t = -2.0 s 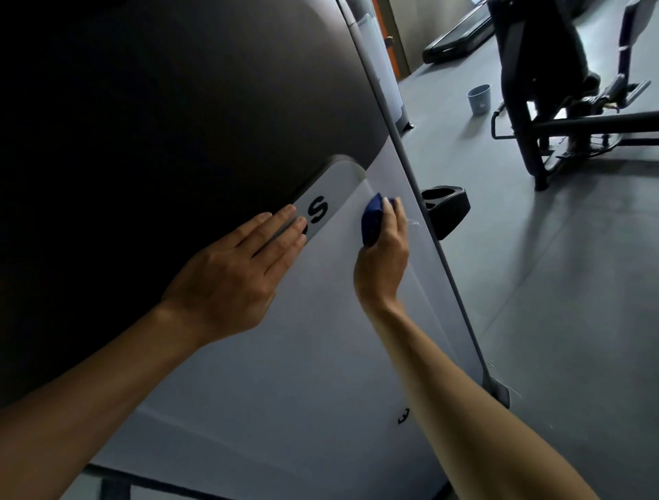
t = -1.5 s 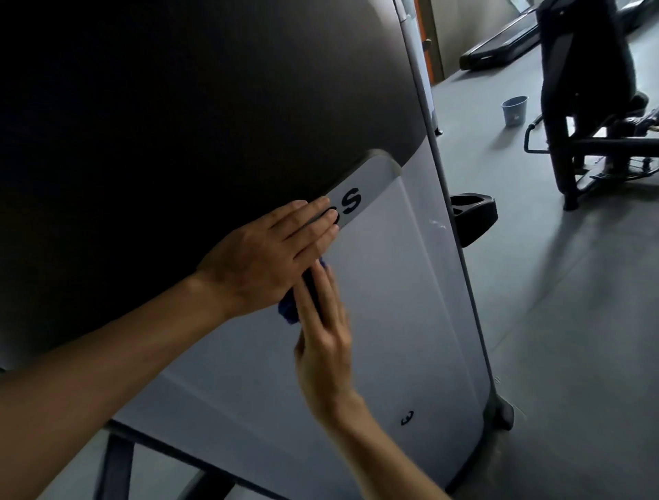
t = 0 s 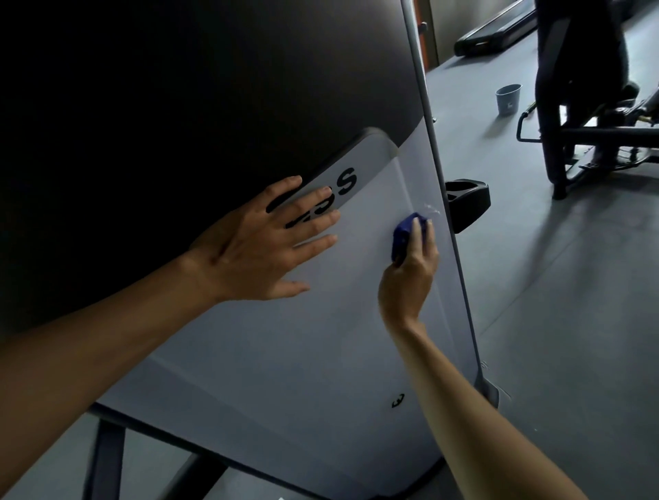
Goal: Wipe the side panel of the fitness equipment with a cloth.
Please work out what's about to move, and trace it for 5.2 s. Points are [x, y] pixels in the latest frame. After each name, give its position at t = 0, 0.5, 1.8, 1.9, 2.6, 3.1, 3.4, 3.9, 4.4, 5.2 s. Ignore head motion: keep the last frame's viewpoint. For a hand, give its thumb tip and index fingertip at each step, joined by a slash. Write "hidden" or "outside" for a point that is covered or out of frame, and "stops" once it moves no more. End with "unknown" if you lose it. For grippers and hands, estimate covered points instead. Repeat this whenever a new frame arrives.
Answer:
blue cleaning cloth: [408, 236] [415, 245] [375, 223] [381, 281] [364, 232] [428, 136] [401, 190] [404, 194] [425, 185] [422, 217]
left hand: [309, 275]/[333, 219] [305, 246]/[332, 218] [298, 235]/[338, 197] [296, 229]/[334, 198] [362, 202]/[387, 162] [388, 158]/[401, 138] [383, 170]/[395, 140] [385, 175]/[403, 138] [391, 188]/[404, 140] [398, 190]/[406, 140]
right hand: [404, 257]/[423, 223] [414, 269]/[425, 233] [370, 244]/[386, 211] [378, 296]/[395, 267] [354, 239]/[374, 207] [432, 161]/[435, 122] [396, 209]/[400, 178] [402, 216]/[411, 178] [425, 200]/[428, 170] [430, 238]/[433, 201]

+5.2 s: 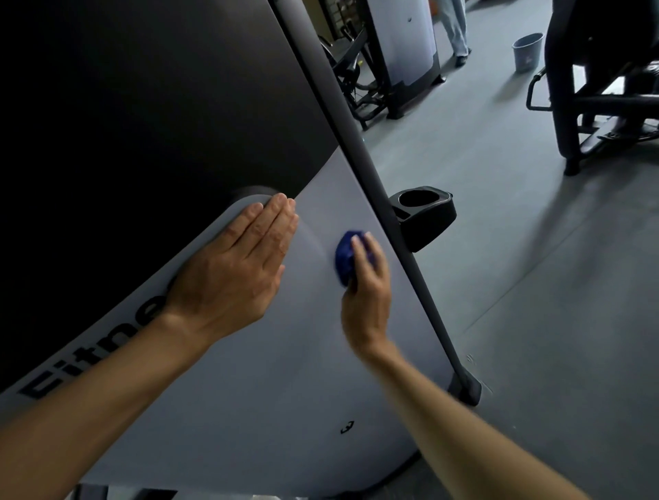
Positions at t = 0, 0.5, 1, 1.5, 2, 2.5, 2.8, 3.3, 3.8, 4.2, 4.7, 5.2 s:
blue cleaning cloth: [350, 257] [338, 297] [318, 323] [339, 301] [329, 258] [326, 201] [372, 258] [379, 248] [347, 298] [286, 289] [278, 319] [237, 320]
left hand: [287, 255]/[290, 198] [284, 252]/[292, 201] [267, 239]/[291, 205] [264, 237]/[292, 203] [276, 235]/[295, 205] [290, 226]/[303, 180] [290, 224]/[304, 177] [293, 222]/[312, 174] [237, 304]/[229, 254] [214, 350]/[209, 309] [203, 383]/[186, 342] [202, 415]/[181, 373]
right hand: [360, 280]/[361, 239] [335, 315]/[350, 278] [329, 360]/[329, 309] [344, 331]/[354, 278] [328, 282]/[341, 234] [327, 224]/[342, 177] [373, 278]/[383, 237] [382, 268]/[388, 229] [350, 321]/[349, 276] [290, 314]/[280, 285] [287, 328]/[270, 314] [235, 327]/[223, 312]

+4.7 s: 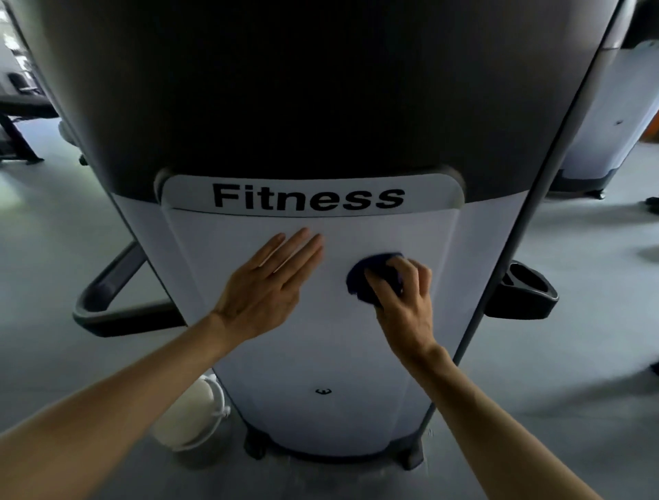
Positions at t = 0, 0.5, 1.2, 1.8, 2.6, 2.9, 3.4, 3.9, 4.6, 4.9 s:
blue cleaning cloth: [373, 276] [359, 254] [286, 303] [262, 316] [221, 314] [215, 322] [190, 318] [212, 345] [210, 347] [209, 336]
left hand: [296, 275]/[315, 239] [273, 294]/[291, 256] [215, 308]/[221, 262] [195, 328]/[205, 283] [179, 374]/[178, 326] [197, 375]/[188, 331] [191, 346]/[170, 317] [225, 350]/[195, 327] [234, 362]/[203, 343] [223, 344]/[209, 326]
right hand: [372, 287]/[373, 268] [353, 257]/[355, 240] [295, 309]/[277, 290] [270, 324]/[258, 313] [230, 324]/[217, 307] [227, 334]/[213, 315] [201, 327]/[190, 317] [217, 338]/[198, 333] [228, 358]/[212, 351] [241, 344]/[233, 316]

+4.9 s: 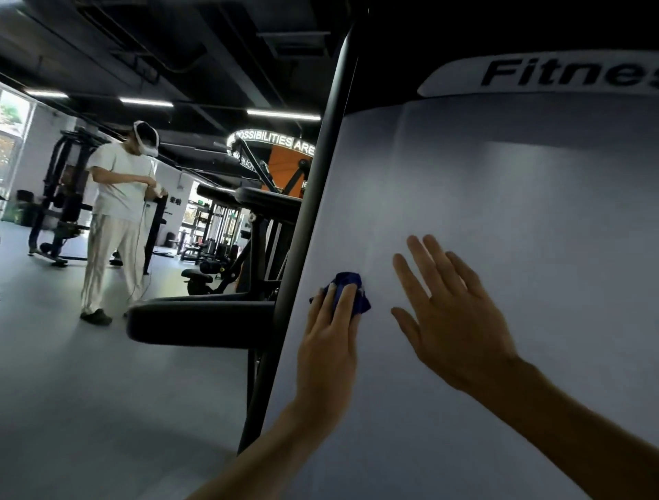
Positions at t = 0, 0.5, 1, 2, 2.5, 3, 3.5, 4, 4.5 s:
blue cleaning cloth: [343, 294] [341, 302] [344, 306] [332, 211] [337, 227] [346, 284] [358, 307] [391, 289] [425, 236]
left hand: [359, 312]/[347, 282] [350, 324]/[345, 294] [350, 327]/[346, 305] [320, 224]/[331, 195] [322, 239]/[335, 209] [334, 301]/[353, 269] [360, 325]/[365, 292] [381, 306]/[401, 272] [412, 259]/[430, 224]
right hand: [399, 303]/[409, 251] [391, 306]/[408, 255] [385, 313]/[403, 264] [395, 280]/[397, 245] [396, 297]/[398, 258] [405, 305]/[406, 264] [425, 306]/[430, 260] [442, 307]/[448, 261] [463, 303]/[478, 246]

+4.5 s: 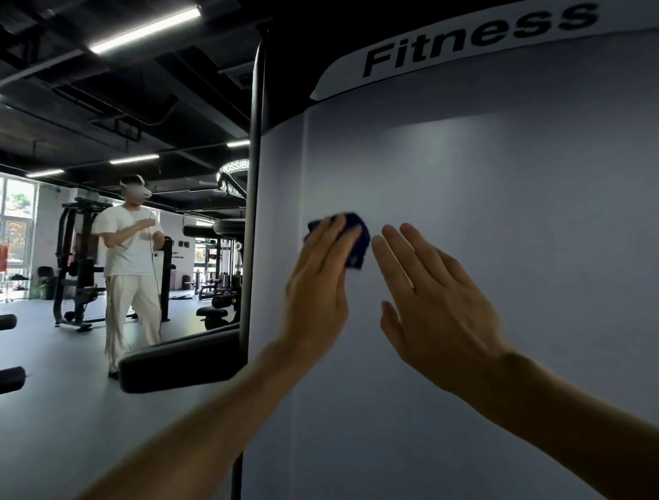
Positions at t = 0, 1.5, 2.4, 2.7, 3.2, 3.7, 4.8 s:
blue cleaning cloth: [343, 237] [318, 206] [270, 261] [316, 268] [275, 274] [239, 343] [354, 316]
left hand: [337, 262]/[344, 224] [321, 231]/[319, 195] [262, 280]/[265, 255] [330, 292]/[319, 258] [270, 296]/[268, 272] [234, 354]/[235, 335] [320, 307]/[320, 252]
right hand: [389, 297]/[389, 237] [373, 259]/[381, 210] [371, 279]/[386, 220] [381, 272]/[388, 220] [380, 274]/[387, 220] [376, 274]/[383, 220] [354, 353]/[356, 342]

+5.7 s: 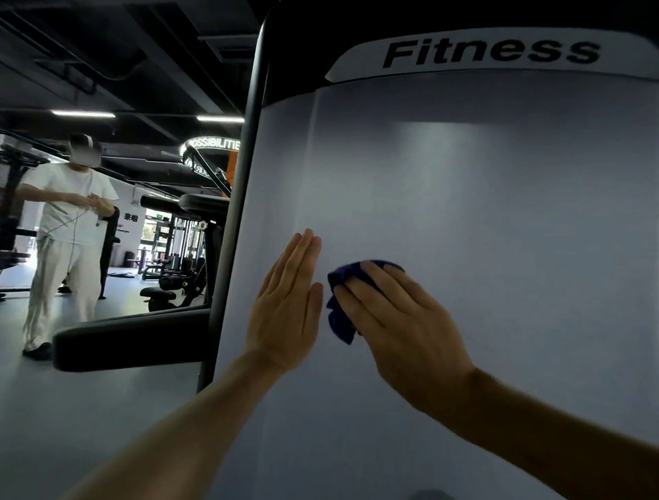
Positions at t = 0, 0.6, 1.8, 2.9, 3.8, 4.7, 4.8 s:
blue cleaning cloth: [356, 295] [385, 333] [433, 302] [407, 298] [443, 236] [351, 200] [444, 166]
left hand: [314, 278]/[311, 238] [335, 280]/[312, 241] [335, 288]/[312, 248] [328, 292]/[313, 246] [359, 374]/[309, 249] stops
right hand: [375, 322]/[346, 277] [409, 356]/[375, 319] [459, 312]/[434, 283] [431, 317]/[415, 279] [436, 283]/[446, 219] [373, 224]/[356, 185] [446, 214]/[453, 155]

